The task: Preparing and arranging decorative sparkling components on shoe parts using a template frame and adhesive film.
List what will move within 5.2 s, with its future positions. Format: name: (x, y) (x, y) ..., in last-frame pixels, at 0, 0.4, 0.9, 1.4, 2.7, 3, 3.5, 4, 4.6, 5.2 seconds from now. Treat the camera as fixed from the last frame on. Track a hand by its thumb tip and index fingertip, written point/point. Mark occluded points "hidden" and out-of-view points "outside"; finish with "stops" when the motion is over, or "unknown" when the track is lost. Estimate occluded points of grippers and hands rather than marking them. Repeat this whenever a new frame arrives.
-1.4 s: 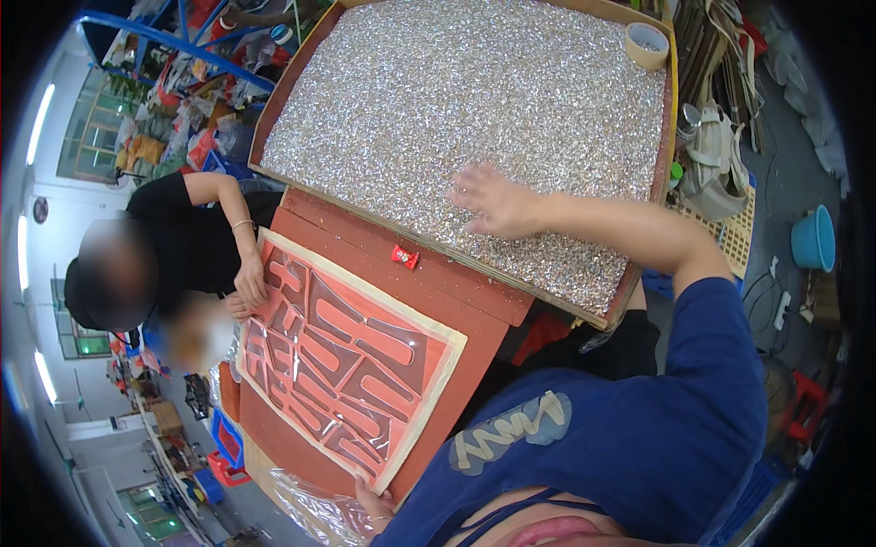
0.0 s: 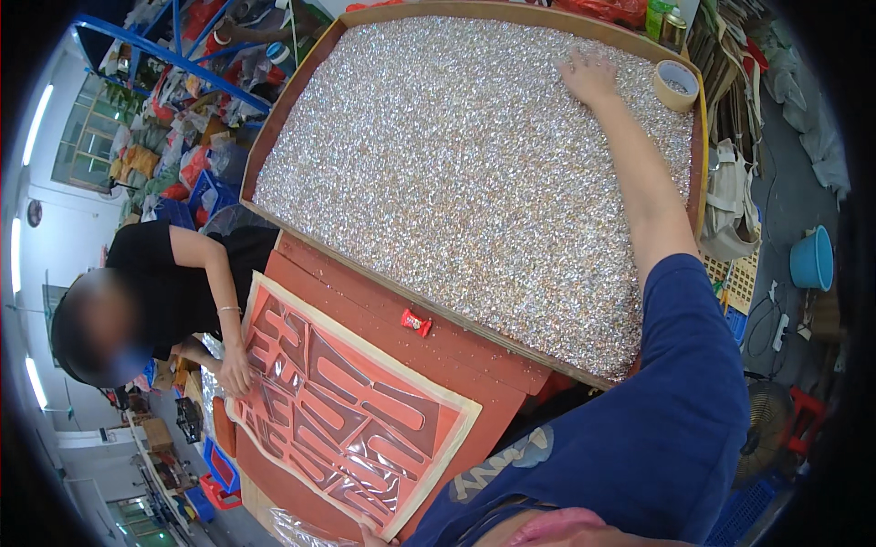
red cut-out template sheet with cream taped border and clear film: (342, 408) (344, 403) (350, 395) (347, 403) (340, 419) (341, 426) (330, 418) (325, 427) outside (469, 160)
left hand: (349, 505)/(361, 502) (359, 523)/(373, 519) (367, 521)/(379, 518) (368, 522)/(378, 518) (300, 525)/(300, 515) (297, 532)/(303, 525) (341, 528)/(344, 522) (373, 517)/(384, 511) outside (585, 284)/(561, 244)
right hand: (556, 66)/(573, 50) (432, 281)/(411, 259) (399, 262)/(372, 253) (456, 149)/(448, 130) (535, 332)/(525, 293) (597, 290)/(609, 252) (634, 197)/(638, 172) (616, 163)/(619, 146) (507, 478)/(487, 445) (630, 138)/(631, 153)

